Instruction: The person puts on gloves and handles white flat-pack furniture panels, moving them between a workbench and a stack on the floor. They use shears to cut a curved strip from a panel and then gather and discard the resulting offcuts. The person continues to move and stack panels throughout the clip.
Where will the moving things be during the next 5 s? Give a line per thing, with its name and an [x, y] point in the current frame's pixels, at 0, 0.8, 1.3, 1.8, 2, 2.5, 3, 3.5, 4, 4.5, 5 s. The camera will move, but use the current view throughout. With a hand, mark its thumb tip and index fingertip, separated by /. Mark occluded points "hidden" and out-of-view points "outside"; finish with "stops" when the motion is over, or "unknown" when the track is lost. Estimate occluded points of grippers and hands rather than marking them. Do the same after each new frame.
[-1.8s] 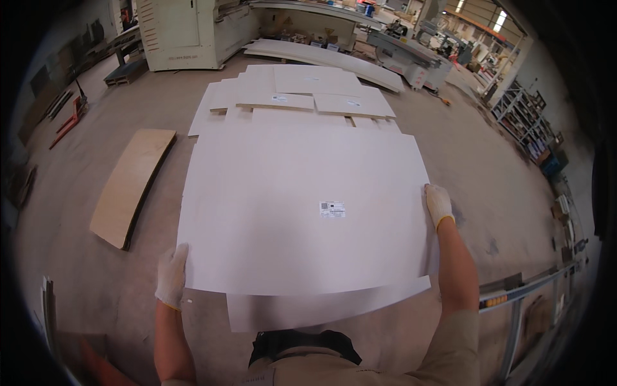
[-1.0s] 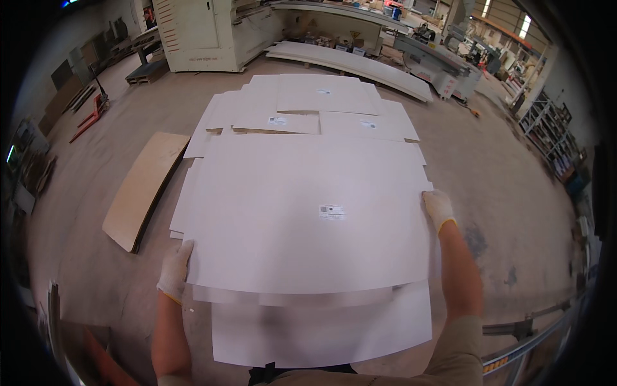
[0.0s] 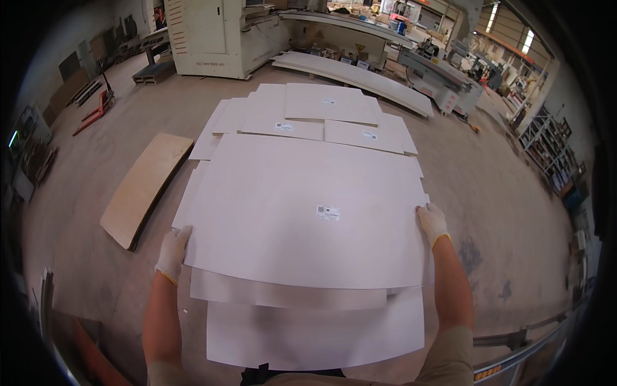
large white labelled panel: [305, 207] [405, 229] [405, 229] [405, 229] hidden hidden hidden hidden hidden hidden hidden
left hand: [189, 226]/[192, 236] [236, 267]/[233, 241] [334, 247]/[334, 218] [350, 348]/[355, 338] [331, 382]/[329, 377] outside/[339, 385] outside outside [124, 342]/[131, 347] [124, 306]/[128, 309] [110, 273]/[114, 273]
right hand: [419, 207]/[422, 208] outside/[411, 381] outside unknown

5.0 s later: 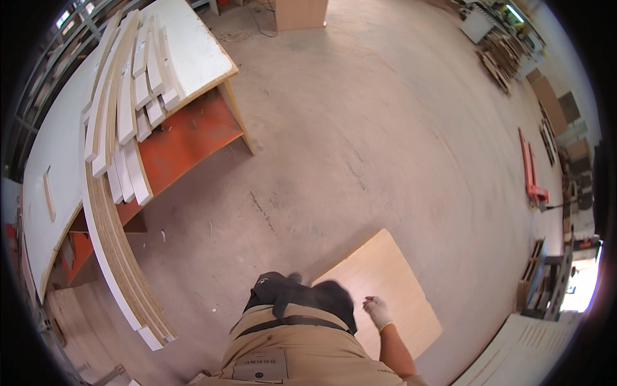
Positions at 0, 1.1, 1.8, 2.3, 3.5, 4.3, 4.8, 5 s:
left hand: [245, 306]/[247, 306] [304, 143]/[303, 149] [258, 43]/[262, 45] [223, 33]/[227, 38] [196, 36]/[203, 45] [187, 30]/[193, 35] [157, 27]/[161, 27] [159, 28]/[163, 30]
right hand: [367, 302]/[365, 298] [379, 102]/[378, 105] [318, 30]/[317, 33] [262, 7]/[262, 8] [177, 14]/[180, 17] [183, 16]/[186, 18] [185, 12]/[186, 13] [172, 13]/[174, 15]

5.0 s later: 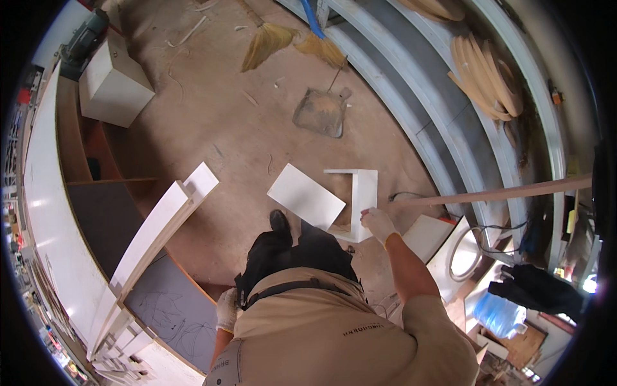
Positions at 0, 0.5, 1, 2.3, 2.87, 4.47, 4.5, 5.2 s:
small white stool with brown edges: [306, 196] [306, 196] [306, 196] [290, 208] [286, 207] [288, 212] [290, 210] [304, 192]
small white stool: [362, 205] [362, 205] [362, 205] [362, 205] [362, 205] [385, 209] [385, 208] [384, 158]
left hand: [232, 291]/[238, 291] [225, 278]/[231, 280] [240, 241]/[245, 246] [258, 206]/[266, 216] [267, 199]/[266, 206] [268, 201]/[267, 209] [270, 201]/[265, 207] [334, 209]/[329, 209]
right hand: [363, 219]/[362, 219] [352, 250]/[352, 252] [381, 244]/[380, 247] [406, 171]/[409, 166] [413, 173]/[413, 172] [394, 211]/[399, 210] [394, 210]/[399, 209] [395, 161]/[399, 160]

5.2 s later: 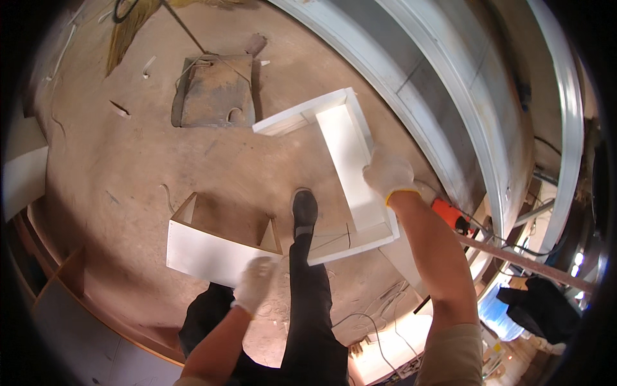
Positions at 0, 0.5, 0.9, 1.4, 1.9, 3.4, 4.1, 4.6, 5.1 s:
small white stool with brown edges: [220, 251] [225, 255] [224, 255] [229, 243] [306, 223] [374, 112] [362, 87] stops
small white stool: [347, 166] [359, 109] [329, 127] [359, 100] [351, 112] stops
left hand: [273, 267]/[268, 263] [196, 269]/[206, 265] [193, 268]/[204, 257] [205, 257]/[211, 249] [263, 247]/[266, 224] [347, 152]/[340, 142] [190, 221]/[193, 240] [423, 271]/[416, 255] [433, 248]/[433, 244]
right hand: [370, 166]/[376, 157] [374, 123]/[374, 101] [318, 155]/[313, 132] [344, 138]/[342, 113] [399, 238]/[371, 230] [386, 157]/[388, 153] [343, 359]/[342, 354] [400, 375]/[407, 367] outside

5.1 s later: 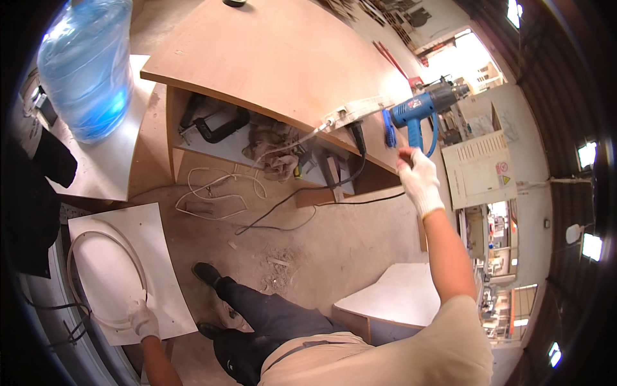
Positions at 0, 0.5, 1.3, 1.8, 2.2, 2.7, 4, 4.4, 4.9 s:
coiled beige edge banding: [106, 280] [109, 287] [116, 298] [117, 297] [119, 299] [120, 299] [126, 304] [127, 305] [132, 308]
blue utility knife: [389, 127] [406, 117] [159, 282] [163, 266] [185, 284] [187, 286] [178, 269] [193, 266] [192, 287]
left hand: [144, 307]/[141, 303] [153, 304]/[152, 301] [165, 294]/[165, 303] [163, 285]/[167, 300] [163, 285]/[164, 300] [164, 284]/[164, 300] [173, 297]/[178, 304] stops
right hand: [399, 161]/[402, 151] [413, 127]/[411, 133] [168, 291]/[165, 283] [173, 281]/[172, 272] [196, 291]/[197, 281] [199, 293]/[200, 284] [183, 281]/[182, 270] [194, 276]/[191, 266] [201, 292]/[201, 282]

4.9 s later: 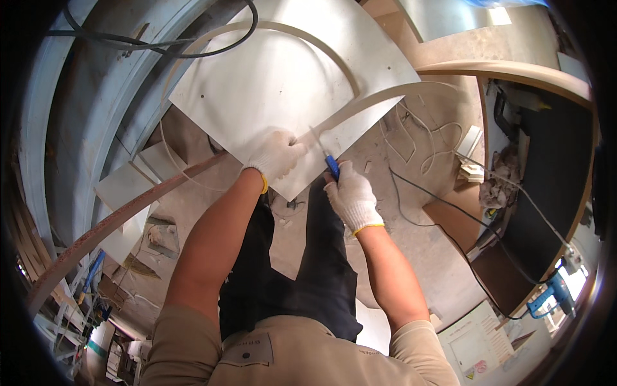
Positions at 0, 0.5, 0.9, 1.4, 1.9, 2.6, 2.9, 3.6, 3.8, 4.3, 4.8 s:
coiled beige edge banding: [255, 101] [253, 102] [254, 101] [249, 110] [223, 121] [179, 149] [174, 146] hidden hidden hidden hidden
blue utility knife: [331, 164] [328, 166] [328, 175] [380, 173] [378, 178] [406, 175] [393, 157] [363, 204] [362, 233] [263, 284] [468, 230]
curved length of beige edge banding: hidden hidden hidden [413, 115] [378, 119] [480, 169] [443, 90] [356, 96] [371, 129] [126, 204] [193, 198]
left hand: [307, 149]/[297, 157] [304, 142]/[292, 150] [303, 141]/[293, 150] [319, 177]/[317, 182] [335, 206]/[333, 202] [358, 173]/[346, 174] [324, 192]/[311, 187] unknown
right hand: [329, 178]/[340, 170] [327, 179]/[338, 176] [326, 187]/[337, 183] [352, 167]/[366, 159] [347, 185]/[358, 170] [380, 164]/[399, 164] [368, 166]/[383, 158] [347, 218]/[354, 207] [348, 250]/[362, 234] [266, 312]/[267, 291] [464, 230]/[465, 230]

